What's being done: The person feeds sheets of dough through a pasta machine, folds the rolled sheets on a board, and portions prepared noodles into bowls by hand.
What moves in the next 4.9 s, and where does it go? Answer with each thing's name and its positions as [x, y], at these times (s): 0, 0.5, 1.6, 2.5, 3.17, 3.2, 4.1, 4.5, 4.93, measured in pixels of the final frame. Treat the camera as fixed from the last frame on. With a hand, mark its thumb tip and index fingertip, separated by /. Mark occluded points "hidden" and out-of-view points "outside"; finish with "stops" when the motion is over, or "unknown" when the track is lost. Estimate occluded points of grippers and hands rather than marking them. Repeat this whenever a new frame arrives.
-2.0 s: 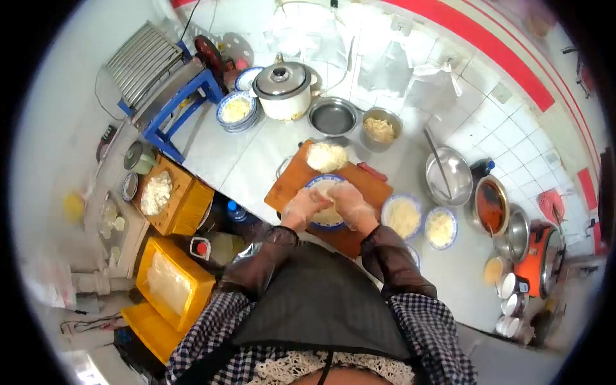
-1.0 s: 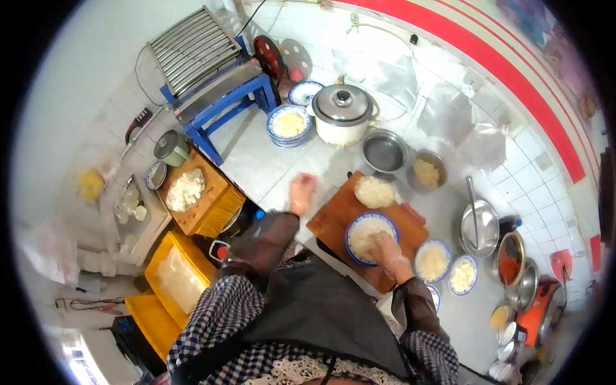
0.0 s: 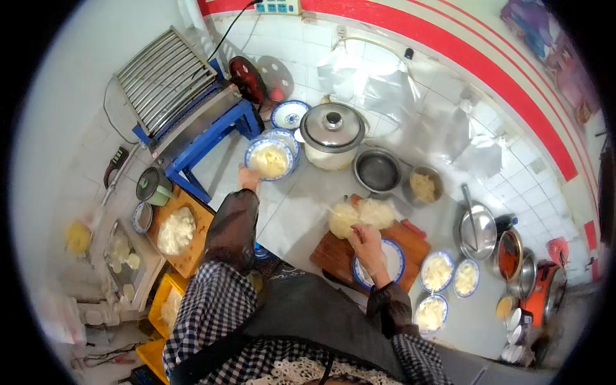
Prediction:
clear bag of noodles: [269, 160] [371, 264] [399, 287] [392, 280] [392, 281] [390, 279] [391, 275] [382, 275] [385, 276]
blue and white bowl: [269, 160] [370, 261] [381, 267] stops
left hand: [258, 169]/[251, 165] [350, 270]/[348, 252] [391, 271]/[392, 259] [389, 268]/[388, 259] [388, 268]/[394, 264] [386, 269]/[391, 265] [386, 276]/[382, 272] [384, 274]/[382, 272] [387, 275]/[388, 274]
right hand: [353, 236]/[355, 226] [407, 250]/[406, 252] [423, 272]/[423, 271] [414, 274]/[413, 271] [403, 272]/[395, 272] [401, 271]/[395, 270] [409, 260]/[403, 259] [394, 270]/[386, 265] [398, 273]/[395, 270]

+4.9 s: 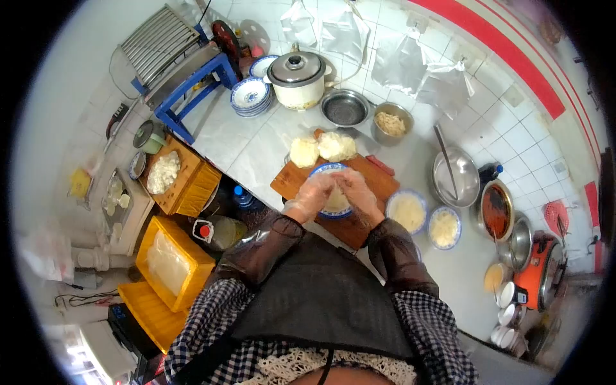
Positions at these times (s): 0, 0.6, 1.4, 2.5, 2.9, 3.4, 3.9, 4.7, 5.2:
clear bag of noodles: [335, 198] [332, 196] [269, 150] stops
clear bag of noodles: [407, 212] [407, 212] [409, 205] [332, 188] [333, 188] [335, 199] stops
blue and white bowl: [407, 212] [407, 212] [408, 206] [335, 190] stops
left hand: [329, 190]/[330, 187] [325, 179]/[320, 179] [345, 183]/[339, 169] [306, 194]/[301, 197] [303, 161]/[312, 153] [334, 183]/[332, 185] [326, 178]/[330, 174] [327, 184]/[325, 185] [328, 193]/[326, 192]
right hand: [338, 184]/[336, 181] [367, 190]/[366, 188] [423, 219]/[424, 215] [367, 159]/[366, 159] [365, 168]/[365, 169] [344, 179]/[347, 178] [339, 176]/[342, 174] [354, 192]/[348, 185] [346, 193]/[342, 193]

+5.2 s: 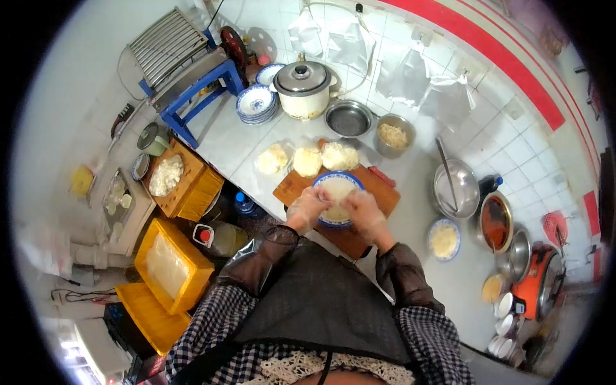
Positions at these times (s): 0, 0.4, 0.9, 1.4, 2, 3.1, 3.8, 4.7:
clear bag of noodles: [337, 205] [337, 207] [299, 170] [284, 166] [274, 170] stops
clear bag of noodles: [445, 241] [445, 241] [445, 241] [438, 244] [342, 199] [333, 196] [333, 205] [339, 205]
blue and white bowl: [445, 241] [445, 241] [445, 241] [438, 244] [340, 198] [335, 198] stops
left hand: [330, 203]/[328, 202] [332, 200]/[332, 197] [294, 161]/[283, 157] [317, 175]/[315, 167] [316, 191]/[323, 194] [306, 186]/[303, 181] [333, 191]/[334, 191] [340, 198]/[339, 193]
right hand: [348, 203]/[344, 203] [343, 192]/[342, 192] [444, 244]/[450, 243] [436, 264]/[439, 259] [382, 188]/[371, 184] [363, 182]/[363, 171] [344, 187]/[346, 181] [345, 184]/[341, 181]

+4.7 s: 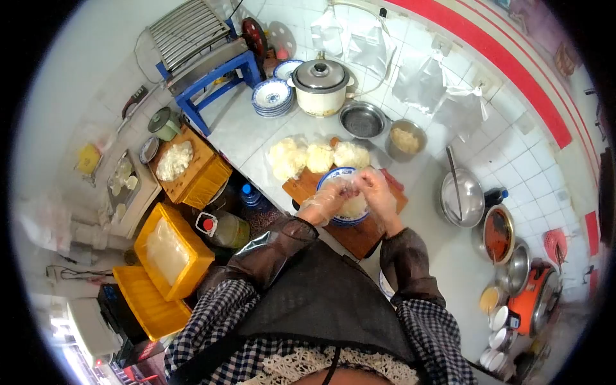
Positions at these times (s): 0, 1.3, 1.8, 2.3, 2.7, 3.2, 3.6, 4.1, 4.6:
clear bag of noodles: [350, 202] [329, 178] [308, 163] [300, 166] stops
clear bag of noodles: [392, 278] [392, 278] [394, 273] [360, 193] [338, 193] [351, 188] [346, 190] [347, 193] [347, 200]
blue and white bowl: [387, 283] [387, 283] [395, 273] [360, 193] [338, 194] [348, 190] [346, 195] stops
left hand: [351, 195]/[351, 191] [315, 165]/[312, 163] [306, 177]/[295, 162] [351, 208]/[350, 191] [312, 186]/[323, 188] [333, 192]/[331, 186] [309, 190]/[303, 192] [318, 185]/[315, 188] [350, 199]/[354, 189]
right hand: [358, 182]/[355, 178] [402, 195]/[401, 191] [407, 280]/[411, 276] [395, 206]/[395, 192] [384, 182]/[378, 178] [339, 187]/[338, 187] [390, 165]/[386, 162] [389, 175]/[389, 168] [360, 185]/[361, 181]

